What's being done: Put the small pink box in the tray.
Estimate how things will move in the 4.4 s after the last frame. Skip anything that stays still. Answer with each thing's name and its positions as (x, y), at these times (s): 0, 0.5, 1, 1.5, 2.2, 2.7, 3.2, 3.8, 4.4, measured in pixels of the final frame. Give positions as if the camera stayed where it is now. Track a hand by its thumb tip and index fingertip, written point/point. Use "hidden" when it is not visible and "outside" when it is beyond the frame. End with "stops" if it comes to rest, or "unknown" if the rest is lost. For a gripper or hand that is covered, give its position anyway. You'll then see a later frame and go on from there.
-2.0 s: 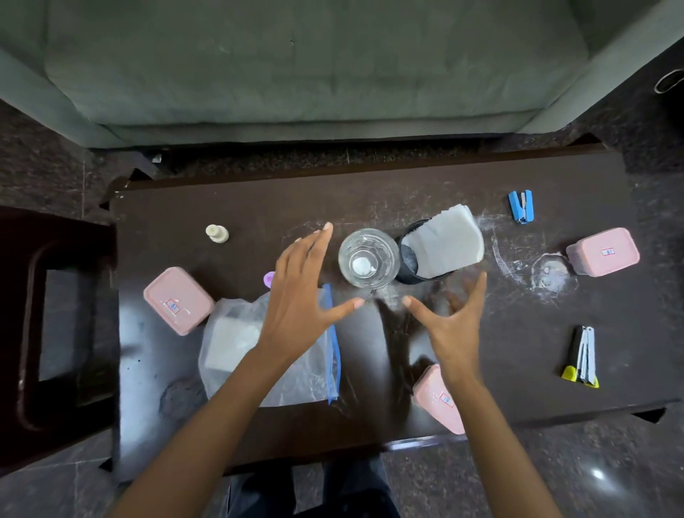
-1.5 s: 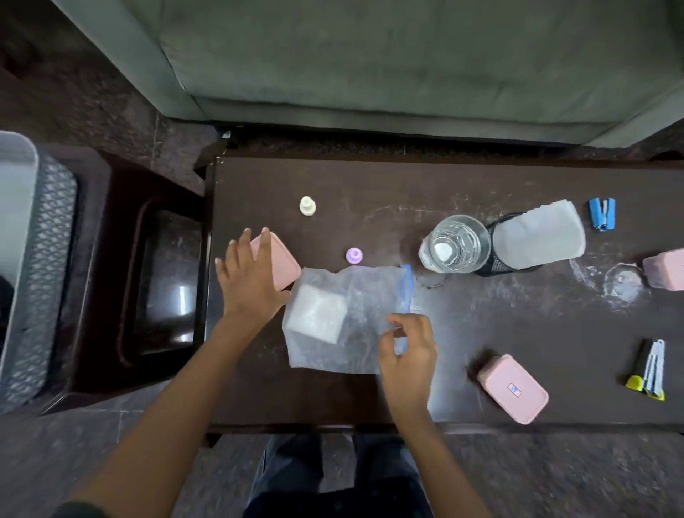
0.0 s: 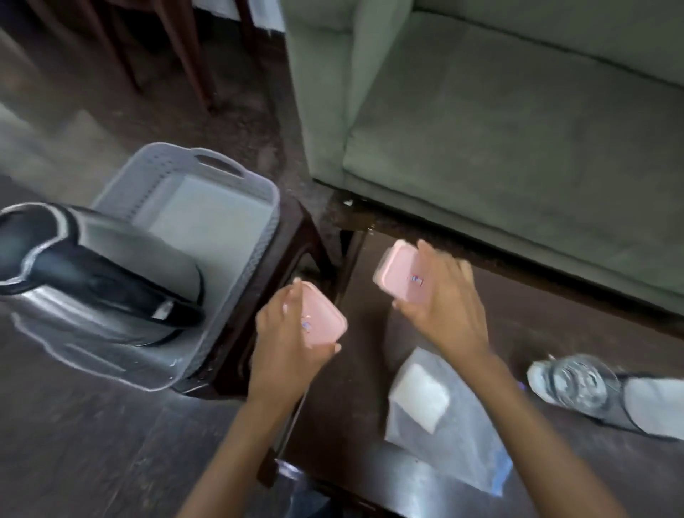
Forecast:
small pink lidded box: (320, 316) (275, 287) (246, 271) (227, 228) (245, 239) (242, 232) (239, 226) (247, 219) (245, 213)
small pink lidded box: (404, 273) (218, 217) (237, 230) (221, 193) (221, 193) (184, 208) (199, 197) (212, 198) (215, 204)
left hand: (338, 351)/(297, 281) (301, 313)/(244, 241) (275, 300)/(212, 227) (255, 241)/(168, 185) (194, 234)/(188, 233) (203, 233)/(199, 228) (213, 220)/(201, 217) (206, 215)/(206, 204) (209, 220)/(207, 216)
right hand: (397, 301)/(421, 237) (235, 224)/(205, 204) (251, 211)/(223, 205) (237, 217)/(232, 218) (212, 216)/(213, 221) (218, 216)/(212, 211) (222, 211)/(228, 203) (259, 220)/(257, 221) (245, 220)/(246, 214)

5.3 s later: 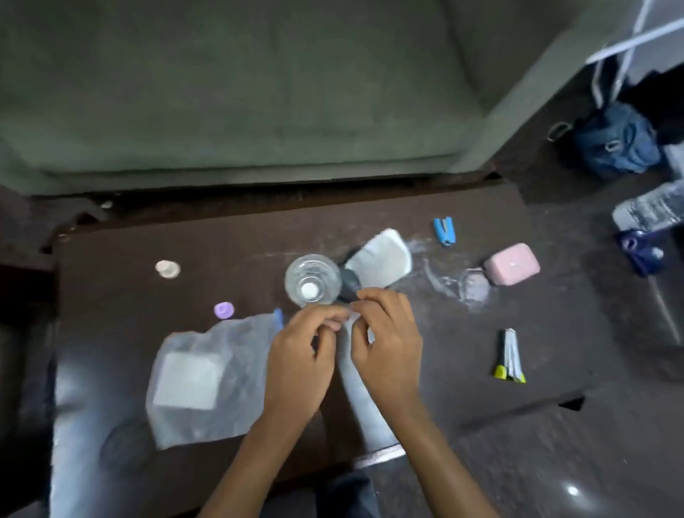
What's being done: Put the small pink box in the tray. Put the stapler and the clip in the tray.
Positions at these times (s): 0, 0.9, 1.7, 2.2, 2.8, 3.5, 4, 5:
small pink lidded box: (512, 264) (515, 243) (1, 267) outside outside outside outside outside
left hand: (327, 324)/(350, 312) (456, 272)/(490, 262) (118, 307)/(61, 246) outside outside outside outside (152, 309)/(170, 288)
right hand: (364, 313)/(351, 309) (486, 255)/(536, 224) (51, 311)/(102, 173) outside outside outside outside (250, 347)/(237, 335)

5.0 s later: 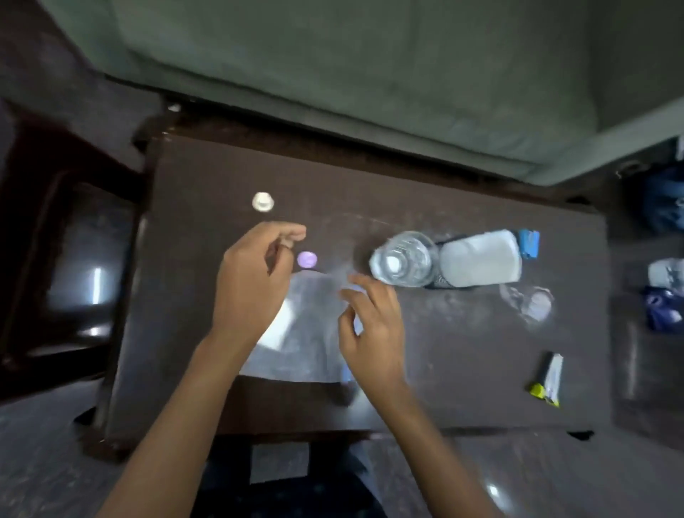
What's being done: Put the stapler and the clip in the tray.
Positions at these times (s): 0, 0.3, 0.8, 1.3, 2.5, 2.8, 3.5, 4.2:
silver and yellow stapler: (548, 380) (548, 380) (550, 368) (550, 324) (553, 275) (389, 254) outside outside
small blue stapler: (529, 244) (529, 244) (529, 244) (529, 244) (610, 250) (486, 228) outside hidden
left hand: (281, 246)/(302, 229) (496, 278)/(495, 276) (597, 314)/(615, 316) (564, 318)/(571, 326) (591, 274)/(578, 268) (415, 271)/(414, 252) outside unknown
right hand: (354, 309)/(340, 293) (501, 344)/(492, 330) (542, 373)/(570, 369) (537, 328)/(551, 315) (593, 237)/(617, 225) (434, 209)/(430, 199) outside outside

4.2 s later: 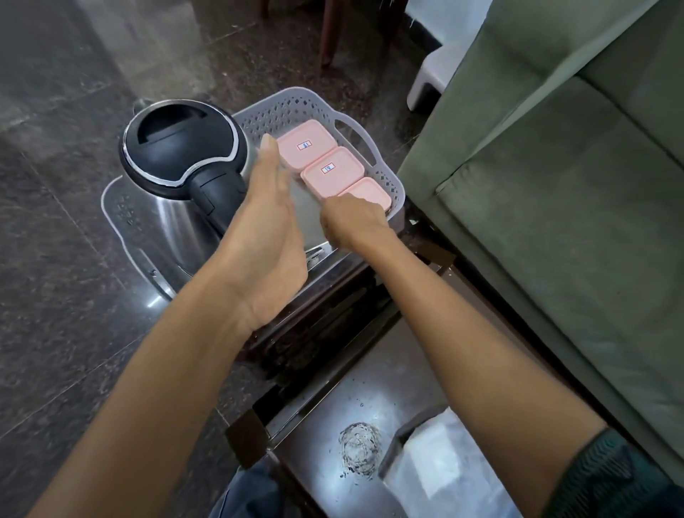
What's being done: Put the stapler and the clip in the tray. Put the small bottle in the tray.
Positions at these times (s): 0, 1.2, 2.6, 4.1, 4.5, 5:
silver and yellow stapler: (318, 254) (300, 264) stops
small blue stapler: hidden (355, 233) (315, 238) stops
small purple bottle: (492, 435) (492, 435) hidden (487, 409) (457, 391) (447, 384)
small cream bottle: (487, 363) (487, 363) (487, 363) (487, 363) (487, 359) (480, 388)
left hand: (279, 136)/(314, 151) (334, 232)/(323, 213) (353, 270)/(336, 216) (499, 414)/(498, 407) (472, 400)/(472, 392) (464, 394)/(467, 382)
right hand: (342, 226)/(329, 221) (369, 244)/(357, 217) (346, 231)/(338, 218) (546, 464)/(533, 441) (493, 389)/(487, 352) (483, 387)/(485, 385)

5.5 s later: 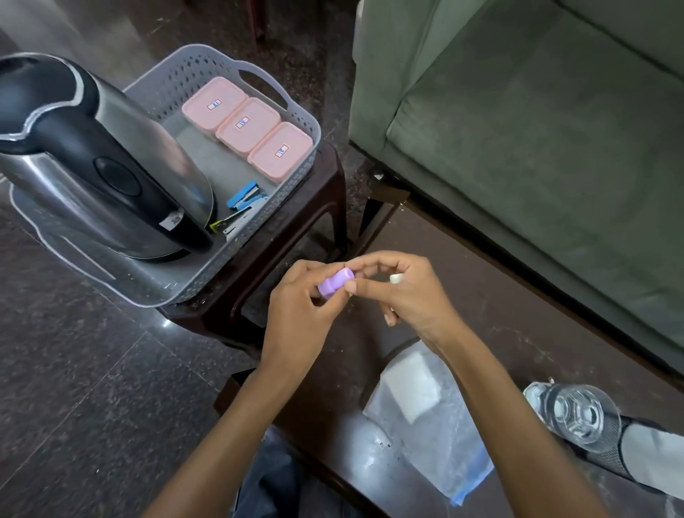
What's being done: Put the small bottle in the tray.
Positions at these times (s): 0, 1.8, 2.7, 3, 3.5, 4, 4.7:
small purple bottle: (336, 282) (201, 85) stops
small cream bottle: (397, 279) (212, 74) (225, 96) (212, 74) (181, 96) (189, 94) (189, 94)
left hand: (353, 279)/(354, 265) (238, 196)/(187, 158) (230, 191)/(231, 169) (232, 195)/(232, 167) (241, 202)/(233, 168) (246, 201)/(238, 166) (446, 339)/(461, 329)
right hand: (348, 282)/(346, 269) (204, 59)/(194, 59) (227, 105)/(227, 98) (226, 89)/(221, 68) (184, 85)/(189, 86) (183, 61)/(187, 52) (510, 361)/(508, 353)

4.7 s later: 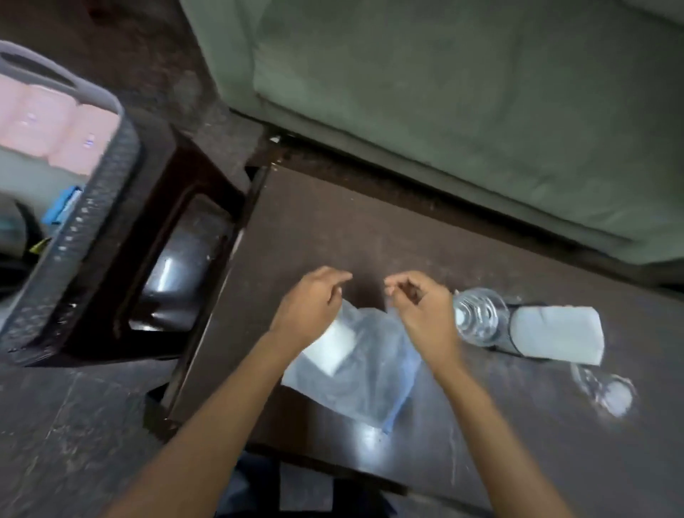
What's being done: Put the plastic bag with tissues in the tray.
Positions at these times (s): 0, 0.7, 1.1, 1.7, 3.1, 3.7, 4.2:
clear zip bag with tissues: (355, 363) (356, 381) (375, 380) (402, 338) (382, 324) (310, 325) outside
left hand: (333, 288)/(349, 273) (310, 341)/(328, 334) (357, 374)/(352, 362) (346, 318)/(330, 282) (359, 333)/(339, 272) (293, 333)/(292, 277) outside
right hand: (387, 290)/(379, 283) (412, 333)/(404, 314) (423, 326)/(425, 306) (438, 334)/(462, 307) (401, 339)/(406, 306) (314, 335)/(317, 319) outside

